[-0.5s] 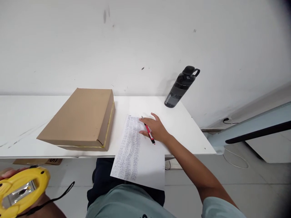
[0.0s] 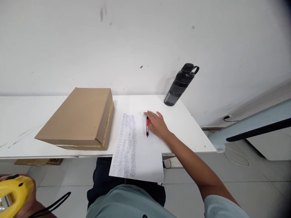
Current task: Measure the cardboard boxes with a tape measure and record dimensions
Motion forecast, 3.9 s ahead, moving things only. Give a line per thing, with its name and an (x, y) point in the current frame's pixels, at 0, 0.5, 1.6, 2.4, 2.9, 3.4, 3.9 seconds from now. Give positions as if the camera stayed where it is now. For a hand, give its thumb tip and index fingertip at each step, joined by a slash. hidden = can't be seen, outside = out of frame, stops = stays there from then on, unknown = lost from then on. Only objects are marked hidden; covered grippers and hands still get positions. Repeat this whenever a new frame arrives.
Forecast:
yellow tape measure: hidden (69, 178) (64, 165) (124, 127) (129, 128) (110, 128) (105, 129)
red pen: (148, 126) (135, 133) (135, 133) (135, 133) (135, 133) (135, 133) hidden
handwritten sheet of paper: (138, 147) (135, 159) stops
right hand: (149, 121)/(142, 114) (134, 138)/(130, 117) (49, 177)/(53, 151) (109, 136)/(111, 125) (119, 135)/(120, 127) (104, 133)/(101, 123) (106, 136)/(99, 119)

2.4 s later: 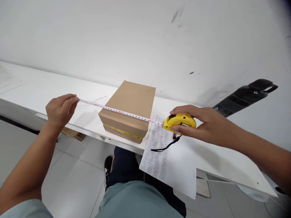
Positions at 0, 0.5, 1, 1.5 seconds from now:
yellow tape measure: (180, 123) (185, 126) (163, 120) (164, 119)
left hand: (78, 101)/(76, 100) (80, 104)/(81, 101) (103, 116)/(106, 109) (98, 121)/(102, 119)
right hand: (172, 127)/(169, 118) (178, 129)/(174, 123) (158, 123)/(154, 113) (160, 126)/(156, 109)

